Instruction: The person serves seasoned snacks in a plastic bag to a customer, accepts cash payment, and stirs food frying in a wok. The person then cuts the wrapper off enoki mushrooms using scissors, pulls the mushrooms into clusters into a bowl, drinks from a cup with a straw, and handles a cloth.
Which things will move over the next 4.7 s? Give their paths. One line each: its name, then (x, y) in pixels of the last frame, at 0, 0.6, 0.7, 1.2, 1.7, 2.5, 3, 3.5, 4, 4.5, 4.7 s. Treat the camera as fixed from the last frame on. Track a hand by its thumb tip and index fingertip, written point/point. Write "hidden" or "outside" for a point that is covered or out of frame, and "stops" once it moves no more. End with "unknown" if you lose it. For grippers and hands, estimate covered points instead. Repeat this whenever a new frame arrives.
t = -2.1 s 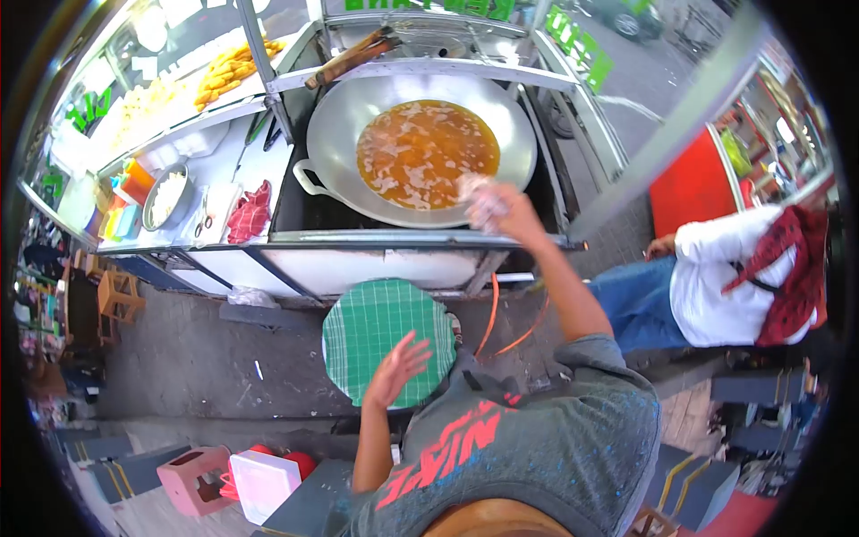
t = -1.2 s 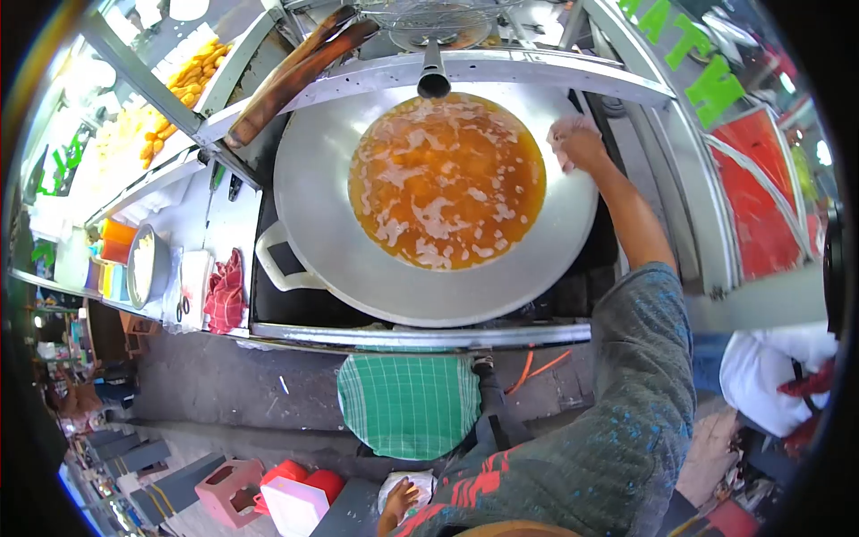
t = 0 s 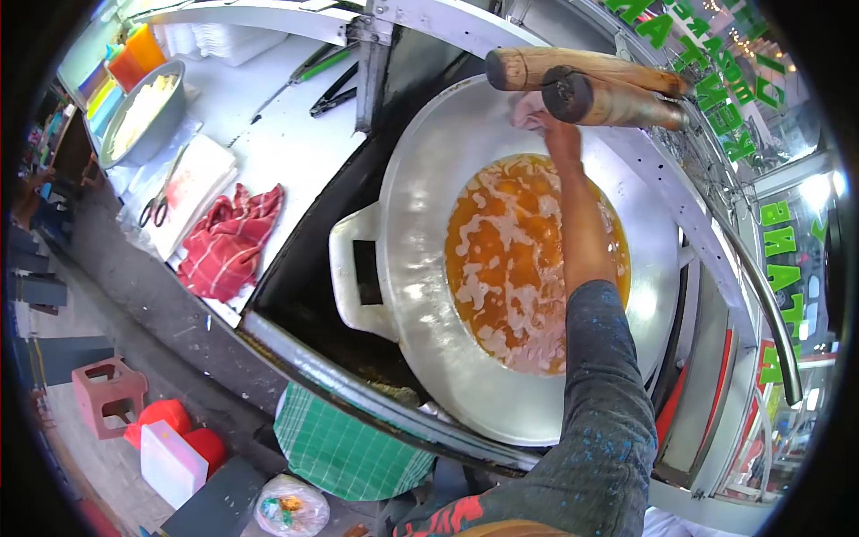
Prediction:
pale pink striped cloth: (529, 111) (608, 377) (552, 419) outside outside outside outside outside outside outside outside
left hand: (360, 526)/(366, 521) (333, 513)/(335, 508) (320, 512)/(321, 505) (302, 499)/(301, 489) (338, 512)/(334, 497) (358, 506)/(359, 490) outside outside outside outside outside
right hand: (551, 128)/(540, 116) (614, 367)/(619, 362) (555, 422)/(558, 409) outside outside outside outside outside outside unknown

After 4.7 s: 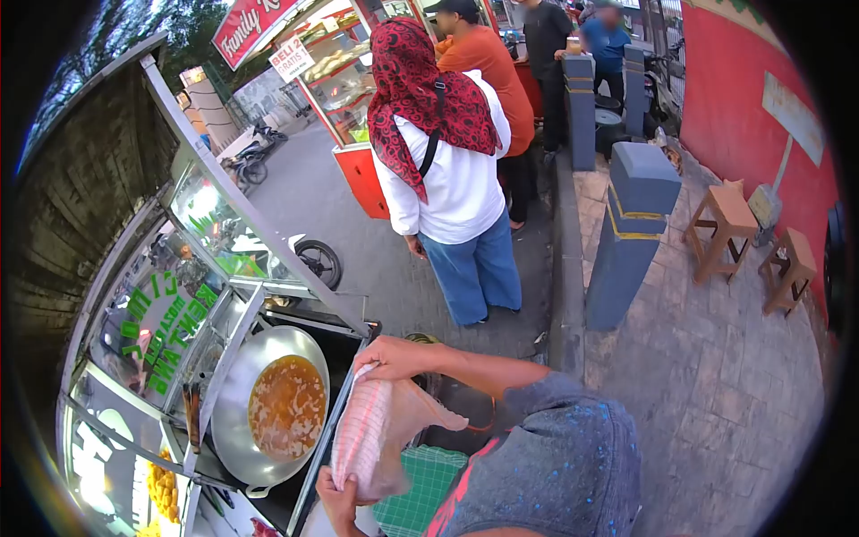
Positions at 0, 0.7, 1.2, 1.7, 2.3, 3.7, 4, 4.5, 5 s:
pale pink striped cloth: (383, 430) (372, 439) (370, 441) (357, 429) (365, 440) (324, 466) (326, 460) (332, 450) (342, 443)
left hand: (352, 478)/(343, 475) (359, 454)/(331, 434) (332, 440)/(341, 437) (324, 458)/(323, 462) (329, 508)/(321, 512) (223, 465)/(230, 448) (238, 427)/(244, 424) (288, 418)/(272, 420) (284, 452)/(279, 458)
right hand: (367, 386)/(361, 378) (340, 428)/(327, 425) (365, 406)/(354, 405) (342, 385)/(347, 389) (326, 409)/(319, 404) (236, 391)/(247, 402) (236, 403)/(233, 364) (329, 443)/(312, 424) (323, 411)/(317, 406)

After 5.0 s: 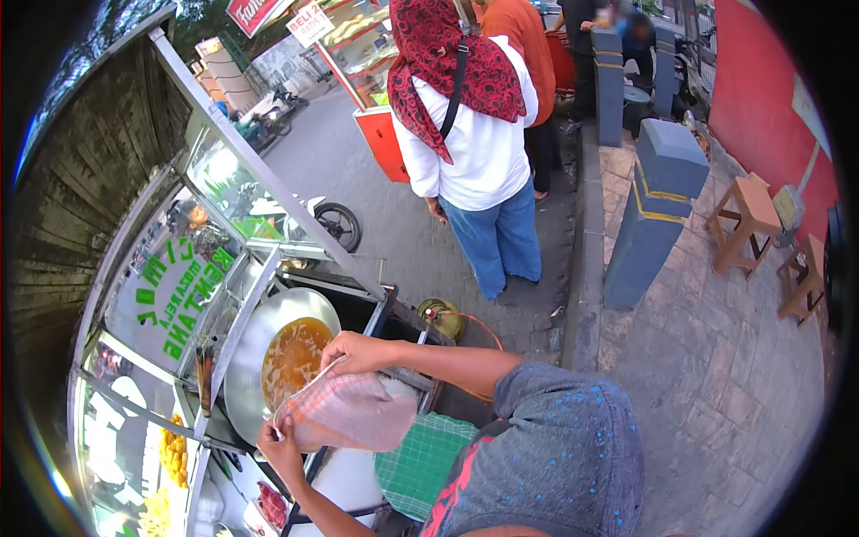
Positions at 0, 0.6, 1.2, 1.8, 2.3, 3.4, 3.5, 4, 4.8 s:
pale pink striped cloth: (349, 409) (323, 388) (373, 432) (369, 453) (395, 427) (380, 425) (381, 428) (379, 418) (386, 426)
left hand: (290, 417)/(286, 422) (301, 412)/(321, 389) (322, 419)/(333, 422) (302, 442)/(305, 427) (320, 437)/(324, 425) (338, 429)/(343, 409) (337, 428)/(343, 409) (339, 429)/(342, 417) (289, 492)/(276, 477)
right hand: (331, 376)/(326, 371) (322, 394)/(304, 372) (320, 411)/(317, 410) (374, 279)/(375, 239) (361, 322)/(373, 294) (361, 409)/(351, 404) (360, 410)/(349, 405) (355, 388)/(349, 388) (385, 333)/(381, 340)

